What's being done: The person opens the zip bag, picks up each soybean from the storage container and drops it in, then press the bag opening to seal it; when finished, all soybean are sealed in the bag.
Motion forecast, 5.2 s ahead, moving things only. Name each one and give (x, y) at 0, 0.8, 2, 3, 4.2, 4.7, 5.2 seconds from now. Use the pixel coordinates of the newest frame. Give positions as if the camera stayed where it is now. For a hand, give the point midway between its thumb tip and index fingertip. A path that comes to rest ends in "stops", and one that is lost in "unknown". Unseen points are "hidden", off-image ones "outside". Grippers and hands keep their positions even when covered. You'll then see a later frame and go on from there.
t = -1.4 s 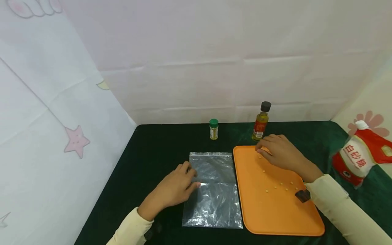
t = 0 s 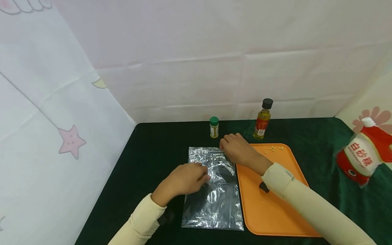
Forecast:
small yellow soybean: (266, 171) (266, 171) (266, 171) (266, 171) (239, 151) hidden hidden
left hand: (202, 178) (211, 149) (204, 145) (192, 171) stops
right hand: (218, 149) (216, 154) (203, 175) (245, 155) (234, 149) (225, 149) (254, 154)

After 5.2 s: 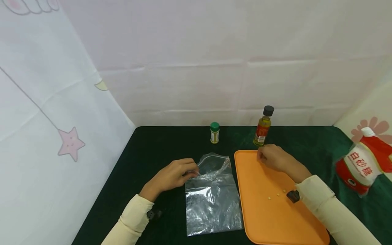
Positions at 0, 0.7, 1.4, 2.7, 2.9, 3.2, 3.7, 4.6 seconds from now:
small yellow soybean: hidden (252, 150) (221, 156) hidden hidden hidden hidden hidden
small yellow soybean: hidden hidden hidden hidden (253, 145) (250, 146) (215, 164) hidden
right hand: (254, 160) (248, 149) (218, 155) (253, 153) (249, 145) (246, 143) (216, 157) (268, 157)

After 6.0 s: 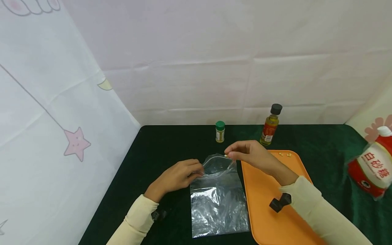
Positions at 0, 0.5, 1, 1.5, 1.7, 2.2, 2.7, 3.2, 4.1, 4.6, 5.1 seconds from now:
small yellow soybean: hidden hidden hidden (259, 145) (259, 144) (235, 156) hidden hidden hidden hidden hidden
small yellow soybean: (277, 200) (277, 200) (277, 200) (277, 200) (277, 200) (277, 200) (277, 200) (277, 199) (260, 163) (230, 158) hidden
right hand: (226, 152) (255, 148) (260, 153) (255, 143) (256, 141) (232, 153) (239, 169) (270, 197) (257, 162) (228, 157) (246, 151)

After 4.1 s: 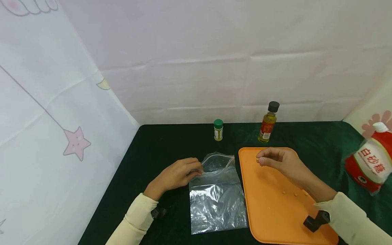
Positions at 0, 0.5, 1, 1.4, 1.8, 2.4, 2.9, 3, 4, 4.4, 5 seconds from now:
small yellow soybean: (258, 161) (228, 156) hidden hidden hidden hidden hidden hidden hidden hidden hidden
small yellow soybean: (279, 151) (279, 151) hidden hidden hidden (271, 140) (269, 140) (265, 141) (224, 158) hidden hidden
right hand: (255, 159) (226, 155) (244, 149) (273, 151) (273, 151) (266, 139) (266, 138) (262, 139) (221, 156) (231, 151) (274, 149)

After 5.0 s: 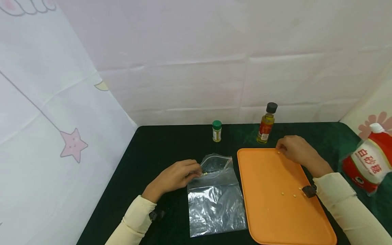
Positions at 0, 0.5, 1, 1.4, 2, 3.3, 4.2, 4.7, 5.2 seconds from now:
small yellow soybean: (278, 152) (273, 147) (268, 143) (269, 141) (242, 150) hidden hidden hidden hidden
small yellow soybean: (282, 193) (282, 193) (282, 193) (282, 193) (282, 193) (282, 193) (275, 179) (266, 162) (249, 162)
right hand: (273, 150) (271, 152) (264, 140) (265, 139) (239, 148) (262, 174) (271, 179) (262, 161) (245, 161)

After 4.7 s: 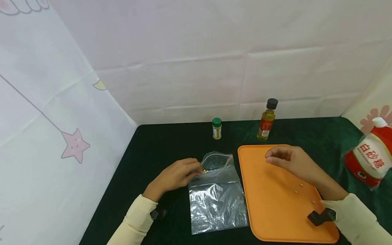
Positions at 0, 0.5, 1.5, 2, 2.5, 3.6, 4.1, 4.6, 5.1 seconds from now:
small yellow soybean: (266, 159) (249, 159) hidden hidden hidden hidden hidden hidden hidden
small yellow soybean: (301, 184) (301, 184) (301, 184) (301, 184) (300, 184) (276, 154) (240, 153) (227, 156) hidden
right hand: (262, 158) (245, 158) (245, 165) (294, 180) (294, 182) (272, 152) (237, 152) (224, 156) (274, 171)

